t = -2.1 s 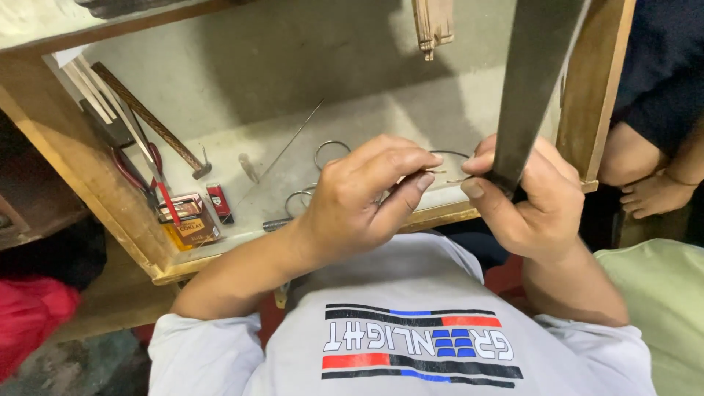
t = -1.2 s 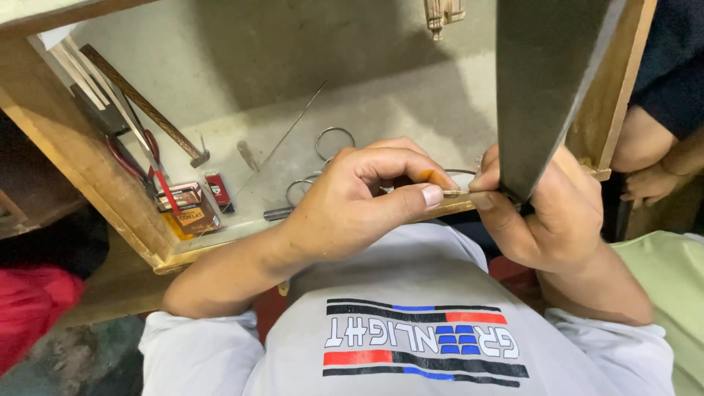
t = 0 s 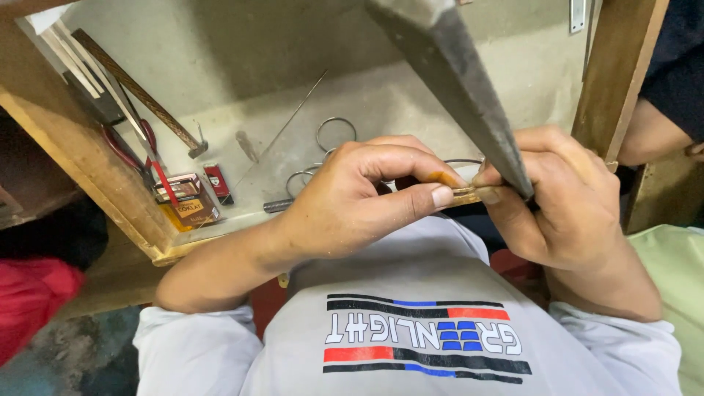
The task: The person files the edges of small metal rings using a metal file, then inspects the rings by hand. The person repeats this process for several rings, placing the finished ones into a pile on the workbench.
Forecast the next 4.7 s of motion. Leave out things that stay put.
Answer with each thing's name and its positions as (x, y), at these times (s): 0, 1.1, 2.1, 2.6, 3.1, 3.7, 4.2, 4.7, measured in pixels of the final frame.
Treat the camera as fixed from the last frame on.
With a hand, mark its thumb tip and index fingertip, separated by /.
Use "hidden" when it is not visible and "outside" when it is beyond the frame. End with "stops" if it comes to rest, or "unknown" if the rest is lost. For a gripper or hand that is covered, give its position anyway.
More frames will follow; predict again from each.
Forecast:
flat metal file with wooden handle: (484, 121) (491, 105) (587, 103) (586, 112) (593, 95) (572, 94) (541, 109) (543, 144)
thin metal wire ring: (458, 176) (460, 172) (467, 199) (462, 199) (466, 193) (466, 189) (460, 191) (373, 149)
left hand: (447, 194)/(460, 189) (445, 180)/(458, 171) (453, 187)/(471, 191) (450, 186)/(468, 189) (456, 180)/(467, 187) (448, 179)/(462, 187) (444, 185)/(451, 193) (353, 142)/(357, 137)
right hand: (489, 174)/(489, 173) (491, 161)/(485, 159) (501, 162)/(488, 160) (498, 175)/(482, 161) (497, 165)/(481, 159) (487, 160)/(476, 154) (479, 170)/(470, 162) (541, 182)/(552, 152)

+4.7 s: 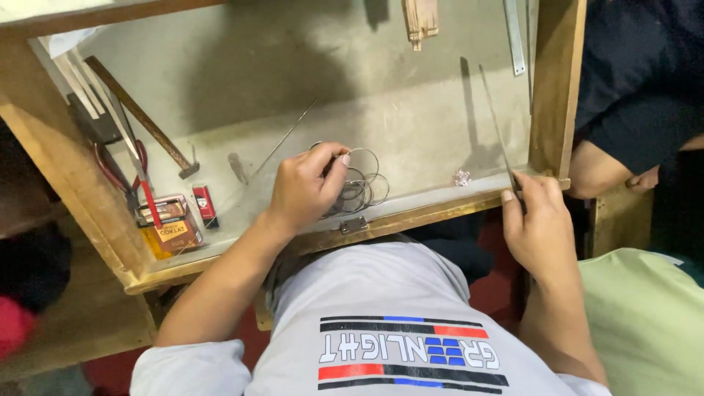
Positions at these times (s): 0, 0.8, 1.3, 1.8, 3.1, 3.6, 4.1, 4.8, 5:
thin metal wire ring: (359, 167) (352, 149) (351, 149) (351, 147) (349, 149) (349, 148) (346, 133) stops
left hand: (341, 160)/(344, 157) (334, 142)/(337, 139) (333, 141)/(335, 137) (333, 139)/(336, 137) (329, 141)/(337, 136) (328, 142)/(335, 136) stops
right hand: (509, 196)/(514, 171) (564, 377)/(566, 394) (600, 395)/(578, 391) (598, 382)/outside (403, 164)/(404, 140) (403, 165)/(402, 141) (402, 167)/(402, 142) (528, 230)/(556, 175) (603, 273)/(651, 237)

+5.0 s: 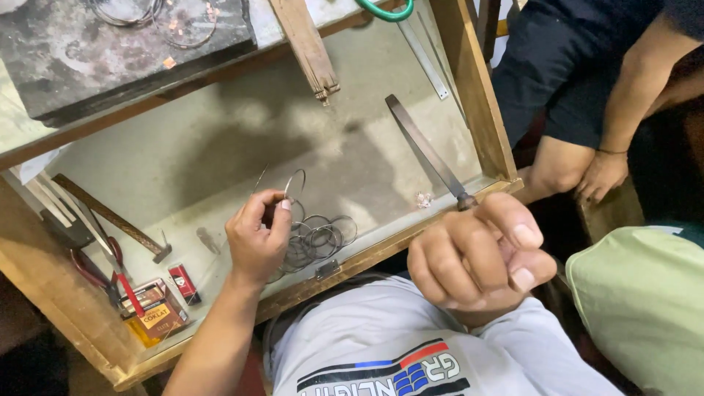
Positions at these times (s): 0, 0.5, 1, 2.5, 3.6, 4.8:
thin metal wire ring: (294, 188) (295, 190) (296, 191) (355, 257) (354, 255) (354, 251)
left hand: (282, 204)/(285, 200) (282, 205)/(285, 201) (284, 204)/(286, 201) (349, 283)/(360, 275) (343, 275)/(359, 269) (342, 267)/(358, 263)
right hand: (510, 277)/(520, 236) (466, 256)/(475, 197) (457, 243)/(474, 188) (382, 265)/(382, 251) (379, 264)/(377, 251) (373, 255)/(377, 247)

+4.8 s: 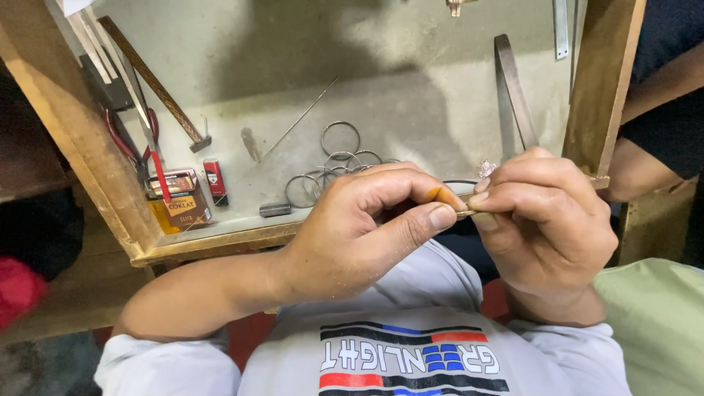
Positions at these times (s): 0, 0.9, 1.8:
left hand: (446, 213)/(457, 213) (445, 213)/(457, 211) (440, 205)/(444, 205)
right hand: (477, 210)/(479, 202) (476, 208)/(477, 200) (463, 201)/(468, 191)

